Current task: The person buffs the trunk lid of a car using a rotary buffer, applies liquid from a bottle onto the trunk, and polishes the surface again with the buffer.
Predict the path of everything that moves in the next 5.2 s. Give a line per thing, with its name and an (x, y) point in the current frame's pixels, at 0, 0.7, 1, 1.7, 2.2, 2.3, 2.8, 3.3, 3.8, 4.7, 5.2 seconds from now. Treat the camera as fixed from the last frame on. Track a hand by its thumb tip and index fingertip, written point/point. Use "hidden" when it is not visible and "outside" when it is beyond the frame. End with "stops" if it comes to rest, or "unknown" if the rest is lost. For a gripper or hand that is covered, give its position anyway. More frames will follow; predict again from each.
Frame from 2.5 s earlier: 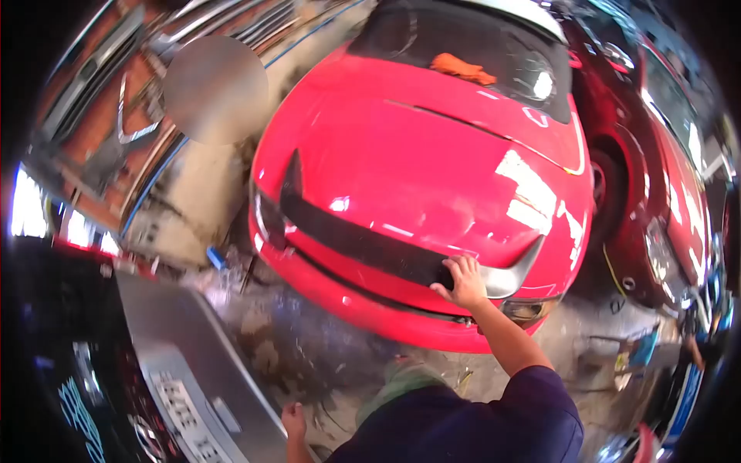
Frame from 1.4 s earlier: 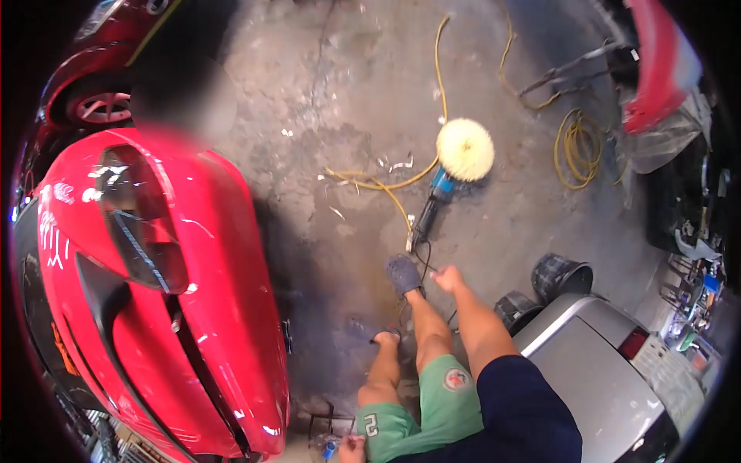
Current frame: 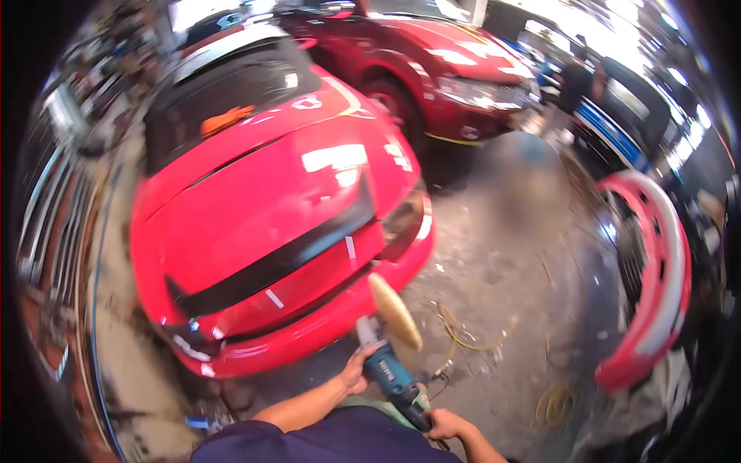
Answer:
blue rotary buffer with yellow pad: (388, 368) (285, 217) (301, 225) (319, 196) (343, 172) (345, 171) (344, 199) (350, 158) (345, 156) stops
left hand: (371, 348)/(385, 346) (295, 192)/(296, 203) (315, 202)/(300, 205) (333, 173)/(317, 161) (362, 154)/(348, 146) (364, 153)/(350, 146) (362, 184)/(344, 173) (370, 147)/(357, 142) (364, 149)/(352, 141) (366, 149)/(354, 135) (362, 149)/(357, 146)
right hand: (423, 433)/(426, 422) (275, 246)/(280, 258) (274, 241)/(277, 248) (293, 196)/(293, 204) (326, 166)/(324, 175) (328, 166)/(326, 175) (322, 197)/(319, 207) (337, 156)/(334, 165) (329, 158)/(326, 167) (326, 152)/(321, 159) (319, 153)/(314, 157)

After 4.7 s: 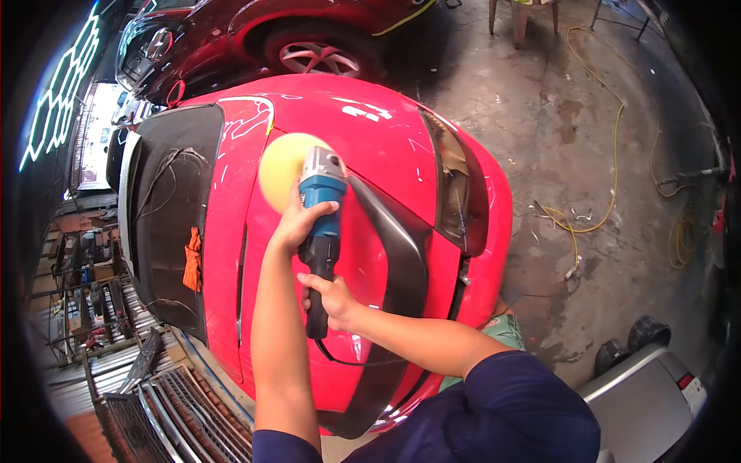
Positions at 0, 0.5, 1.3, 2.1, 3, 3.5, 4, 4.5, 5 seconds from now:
blue rotary buffer with yellow pad: (322, 200) (320, 199) (323, 203) (365, 283) (314, 212) (343, 269) (360, 296) (352, 280) (359, 339)
left hand: (334, 206)/(300, 180) (331, 208)/(319, 193) (336, 213)/(318, 194) (378, 292)/(344, 261) (319, 210)/(309, 196) (351, 270)/(330, 243) (370, 301)/(343, 270) (362, 289)/(338, 252) (366, 356)/(344, 313)
right hand: (299, 274)/(304, 285) (294, 273)/(294, 282) (297, 279)/(299, 286) (346, 362)/(352, 368) (307, 285)/(323, 295) (333, 340)/(346, 346) (347, 367)/(357, 374) (325, 349)/(333, 358) (331, 401)/(332, 405)

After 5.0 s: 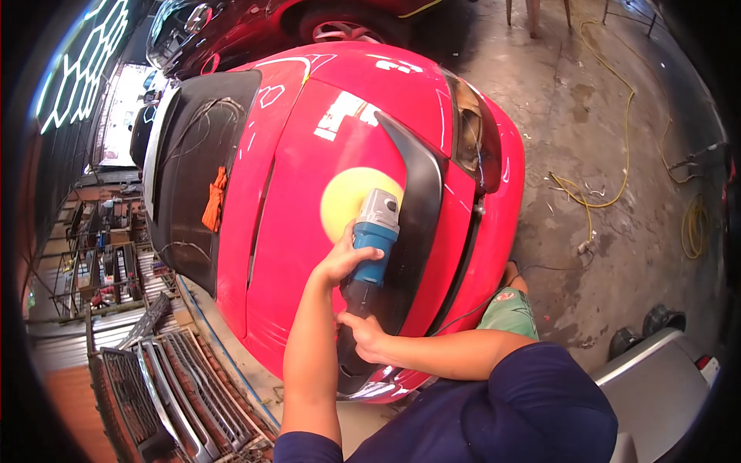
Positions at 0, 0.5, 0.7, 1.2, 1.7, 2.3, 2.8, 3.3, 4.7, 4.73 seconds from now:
blue rotary buffer with yellow pad: (373, 241) (340, 304) (343, 260) (351, 265) (349, 218) (351, 185) (332, 214) (347, 120) (343, 196) (342, 200)
left hand: (379, 253)/(361, 219) (349, 309)/(331, 284) (350, 256)/(336, 244) (357, 263)/(340, 250) (354, 214)/(342, 210) (353, 177)/(349, 182) (330, 210)/(342, 209) (351, 113)/(353, 118) (346, 188)/(344, 188) (343, 193)/(342, 193)
right hand: (335, 314)/(335, 320) (329, 370)/(339, 372) (334, 329)/(344, 334) (349, 336)/(357, 340) (352, 281)/(366, 294) (365, 233)/(383, 253) (361, 256)/(383, 272) (366, 156)/(376, 181) (369, 239)/(384, 261) (367, 245)/(383, 266)

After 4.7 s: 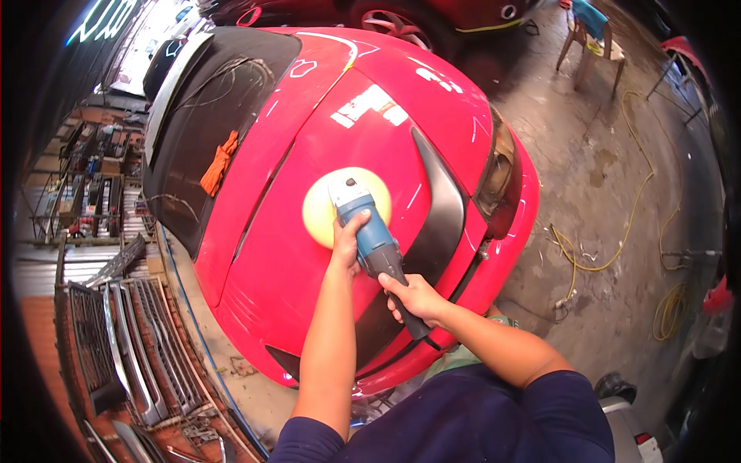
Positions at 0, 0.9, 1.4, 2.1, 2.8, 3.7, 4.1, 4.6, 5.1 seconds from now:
blue rotary buffer with yellow pad: (364, 220) (372, 193) (379, 195) (313, 322) (398, 207) (311, 348) (321, 311) (386, 182) (385, 177)
left hand: (367, 213)/(363, 208) (379, 186)/(368, 184) (386, 188)/(378, 187) (314, 316)/(319, 309) (409, 201)/(399, 191) (311, 342)/(311, 331) (319, 305)/(325, 297) (392, 173)/(385, 171) (392, 170)/(390, 167)
right hand: (380, 275)/(389, 297) (390, 249)/(396, 269) (392, 253)/(394, 273) (341, 363)/(358, 371) (389, 268)/(388, 286) (327, 391)/(340, 397) (341, 361)/(353, 366) (395, 238)/(403, 257) (395, 233)/(404, 253)

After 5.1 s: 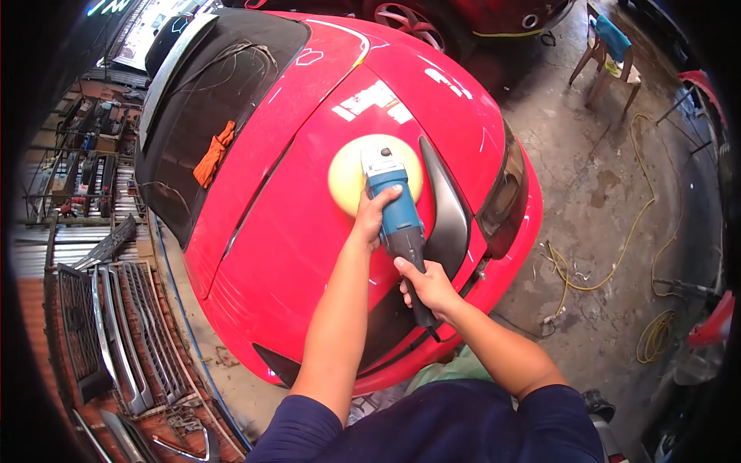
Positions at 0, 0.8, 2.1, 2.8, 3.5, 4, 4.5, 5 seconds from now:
blue rotary buffer with yellow pad: (390, 196) (374, 248) (400, 134) (347, 165) (378, 154) (356, 195) (411, 153) (336, 235)
left hand: (399, 189)/(395, 182) (381, 243)/(381, 231) (400, 124)/(412, 120) (345, 160)/(357, 153) (371, 149)/(393, 142) (348, 196)/(375, 181) (405, 147)/(428, 144) (331, 235)/(352, 224)
right hand: (396, 258)/(403, 277) (380, 314)/(390, 325) (414, 189)/(434, 204) (373, 223)/(400, 226) (400, 216)/(424, 220) (388, 258)/(420, 251) (432, 216)/(457, 224) (366, 296)/(394, 298)

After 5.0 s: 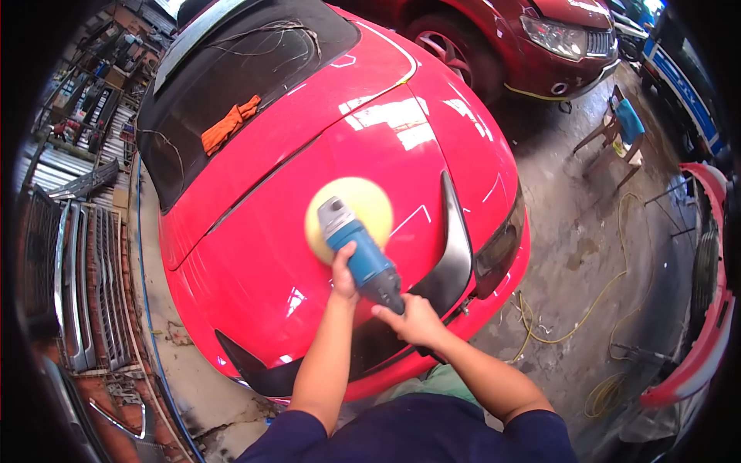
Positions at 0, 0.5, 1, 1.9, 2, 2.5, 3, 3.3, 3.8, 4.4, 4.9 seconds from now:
blue rotary buffer with yellow pad: (353, 243) (367, 245) (348, 269) (393, 259) (372, 277) (336, 310) (400, 291) (347, 322) (269, 374) (312, 338) (263, 366)
left hand: (349, 242)/(367, 237) (370, 245)/(370, 236) (347, 265)/(358, 264) (401, 257)/(393, 243) (379, 276)/(374, 260) (343, 311)/(337, 291) (411, 304)/(407, 273) (352, 337)/(359, 306) (271, 388)/(277, 356) (317, 345)/(326, 319) (264, 377)/(270, 349)
right hand: (374, 309)/(395, 316) (379, 311)/(390, 325) (368, 332)/(382, 343) (386, 322)/(387, 337) (368, 339)/(371, 352) (321, 373)/(327, 378) (330, 330)/(321, 327) (272, 344)/(266, 341) (222, 400)/(223, 402) (261, 371)/(263, 376) (232, 402)/(237, 406)

